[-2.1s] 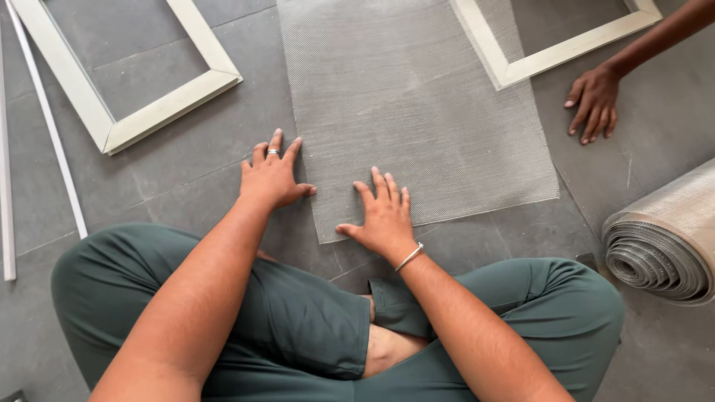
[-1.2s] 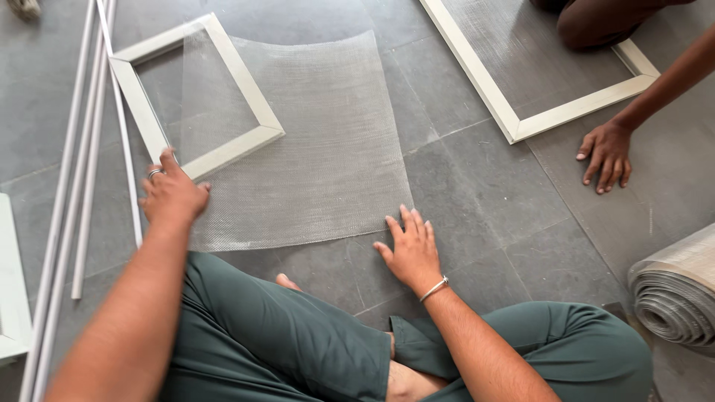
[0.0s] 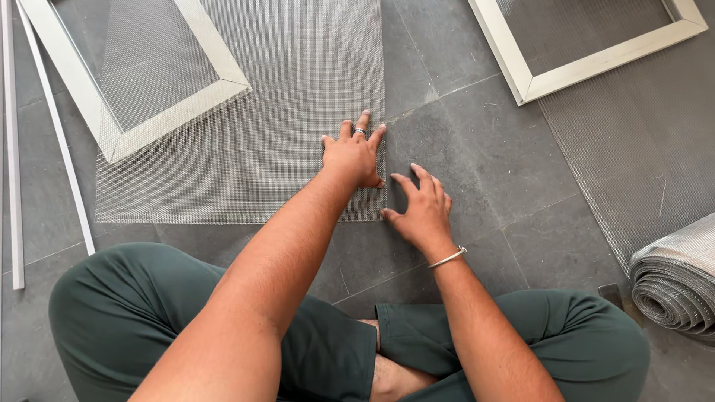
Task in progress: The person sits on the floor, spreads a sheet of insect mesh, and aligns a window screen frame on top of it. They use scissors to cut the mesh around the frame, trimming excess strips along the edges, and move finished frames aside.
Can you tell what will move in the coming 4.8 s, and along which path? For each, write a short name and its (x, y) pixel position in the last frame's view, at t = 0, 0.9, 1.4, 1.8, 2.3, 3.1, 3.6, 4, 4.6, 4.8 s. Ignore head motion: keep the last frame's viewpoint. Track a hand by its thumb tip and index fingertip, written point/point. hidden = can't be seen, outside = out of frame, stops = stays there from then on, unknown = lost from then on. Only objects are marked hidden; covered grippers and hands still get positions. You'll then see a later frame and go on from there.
small white screen frame: (132, 50) (132, 50) (132, 50) (132, 50) (132, 50) (132, 50) (132, 50) (132, 50) (132, 50) (142, 36)
left hand: (381, 189)/(383, 125) (376, 190)/(376, 125) (376, 188)/(376, 123) (378, 188)/(378, 123) (380, 189)/(379, 125) (380, 188)/(380, 123) (381, 190)/(381, 126) (382, 190)/(381, 125) (116, 94)/(81, 61) (136, 143)/(97, 99)

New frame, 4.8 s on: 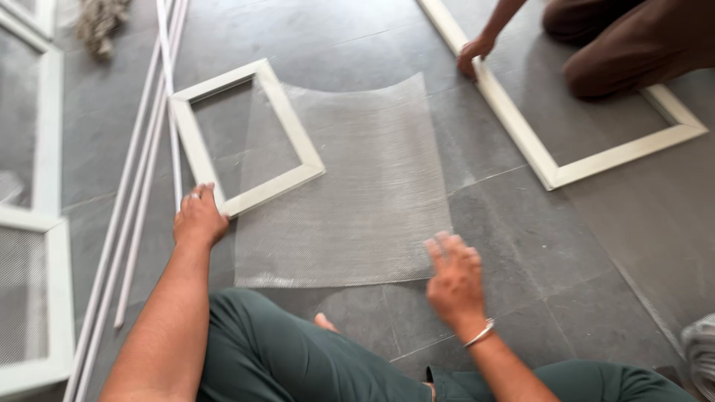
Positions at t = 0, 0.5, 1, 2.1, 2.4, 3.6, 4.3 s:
cut sheet of insect mesh: (341, 188) (372, 187) (389, 193) (359, 179) stops
small white screen frame: (246, 134) (242, 140) (162, 77) (397, 167) (392, 177) (392, 189) (392, 193)
left hand: (230, 211)/(209, 178) (263, 207)/(247, 194) (166, 113)/(156, 109) (382, 267)/(378, 238) (378, 269)/(375, 241) (377, 281)/(397, 252) (382, 280)/(399, 253)
right hand: (441, 275)/(433, 242) (437, 281)/(452, 263) (452, 274)/(470, 255) (471, 237)/(473, 227) (453, 254)/(459, 232) (461, 277)/(457, 252) (460, 277)/(453, 253)

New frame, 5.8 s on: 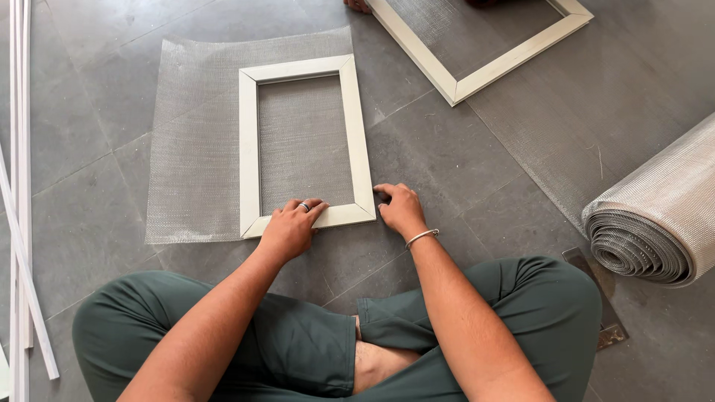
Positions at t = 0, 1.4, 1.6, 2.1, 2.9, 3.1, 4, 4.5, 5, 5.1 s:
left hand: (315, 231)/(325, 202) (246, 232)/(236, 217) (258, 226)/(251, 220) (262, 223)/(252, 215) (264, 224)/(253, 218) (263, 223)/(253, 217) (247, 222)/(252, 185) (255, 226)/(251, 188) (258, 232)/(251, 194) (258, 234)/(252, 197)
right hand: (381, 206)/(374, 186) (381, 190)/(378, 181) (375, 192)/(379, 185) (376, 197)/(380, 188) (375, 198)/(381, 196) (374, 198)/(380, 196) (376, 197)/(385, 189) (387, 160)/(391, 143) (373, 143)/(344, 125) (374, 144)/(344, 129)

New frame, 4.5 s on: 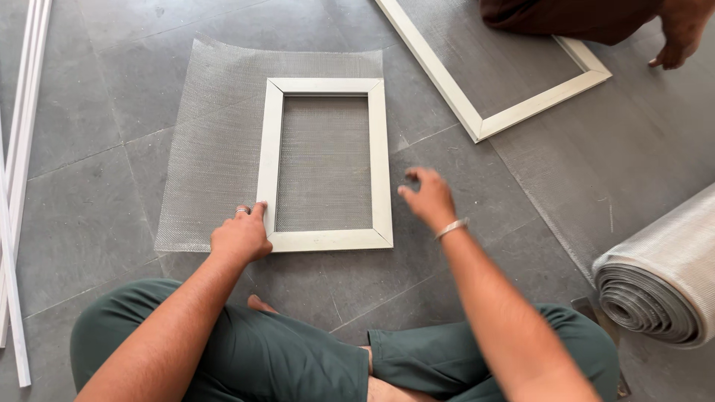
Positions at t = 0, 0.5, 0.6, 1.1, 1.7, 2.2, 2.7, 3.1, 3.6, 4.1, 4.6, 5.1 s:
cut sheet of insect mesh: (279, 147) (279, 147) (279, 147) (279, 147) (279, 147) (277, 145) (279, 134) (313, 133) (309, 134) (298, 129) stops
small white screen frame: (325, 160) (324, 164) (325, 165) (325, 164) (324, 164) (323, 164) (316, 156) (301, 162) (295, 163) (294, 161) (284, 162) (284, 162)
left hand: (260, 241)/(259, 201) (262, 247)/(258, 207) (261, 249)/(258, 210) (262, 248)/(257, 207) (322, 207)/(288, 174) (336, 214)/(289, 179) (312, 209)/(280, 158) (253, 192)/(275, 138) (228, 188)/(200, 166) (227, 200)/(212, 207) (213, 202)/(202, 196) (213, 203)/(206, 199)
right hand: (401, 190)/(407, 173) (387, 171)/(361, 148) (388, 171)/(360, 153) (387, 174)/(358, 154) (388, 173)/(358, 155) (385, 174)/(358, 155) (372, 183)/(355, 158) (310, 221)/(327, 187) (384, 193)/(399, 169) (390, 197)/(394, 171) (375, 195)/(378, 170) (377, 197)/(381, 172)

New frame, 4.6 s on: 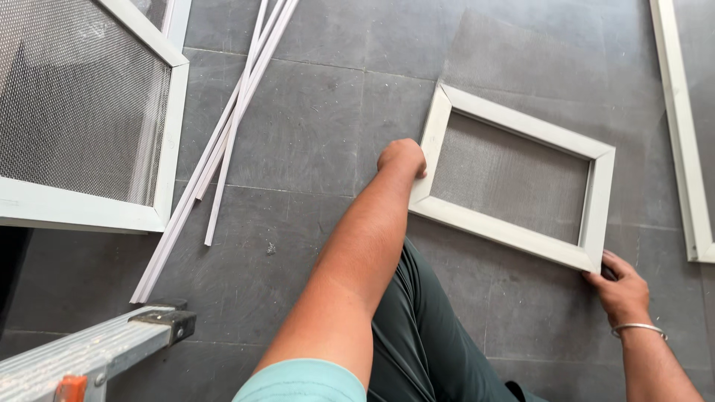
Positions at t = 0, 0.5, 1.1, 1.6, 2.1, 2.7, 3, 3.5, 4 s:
left hand: (426, 177)/(412, 163) (422, 177)/(410, 166) (421, 177)/(411, 167) (421, 176)/(410, 169) (419, 173)/(410, 170) (423, 179)/(411, 166) (426, 188)/(407, 183) (418, 182)/(404, 174) (419, 180)/(404, 172)
right hand: (578, 260)/(592, 237) (577, 262)/(591, 239) (579, 265)/(591, 242) (580, 268)/(591, 243) (580, 267)/(588, 244) (578, 266)/(588, 242) (590, 268)/(597, 246) (591, 278)/(602, 261) (585, 278)/(595, 260)

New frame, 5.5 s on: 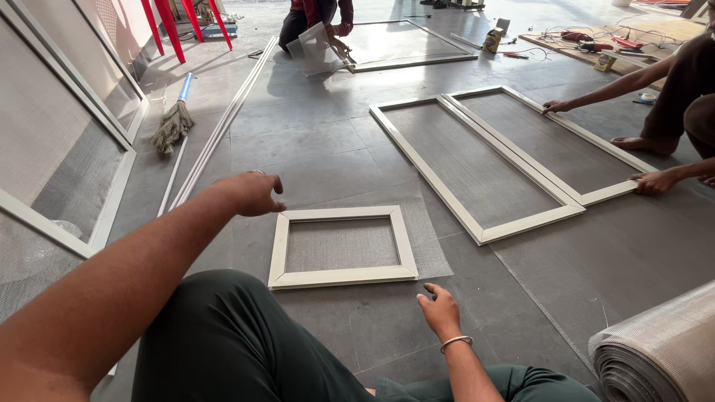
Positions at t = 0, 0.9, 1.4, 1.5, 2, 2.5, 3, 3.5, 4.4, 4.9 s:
left hand: (283, 209)/(277, 189) (330, 199)/(325, 197) (366, 199)/(359, 196) (370, 198)/(362, 196) (359, 198)/(350, 199) (376, 201)/(368, 202) (358, 209)/(350, 208) (331, 198)/(328, 193) (347, 270)/(341, 258) (341, 276)/(335, 264)
right hand: (414, 289)/(424, 276) (428, 286)/(433, 276) (422, 287)/(426, 279) (423, 287)/(427, 280) (423, 283)/(428, 276) (420, 282)/(425, 275) (424, 281)/(429, 275) (435, 284)/(442, 278) (436, 294)/(442, 287) (431, 288)/(436, 282)

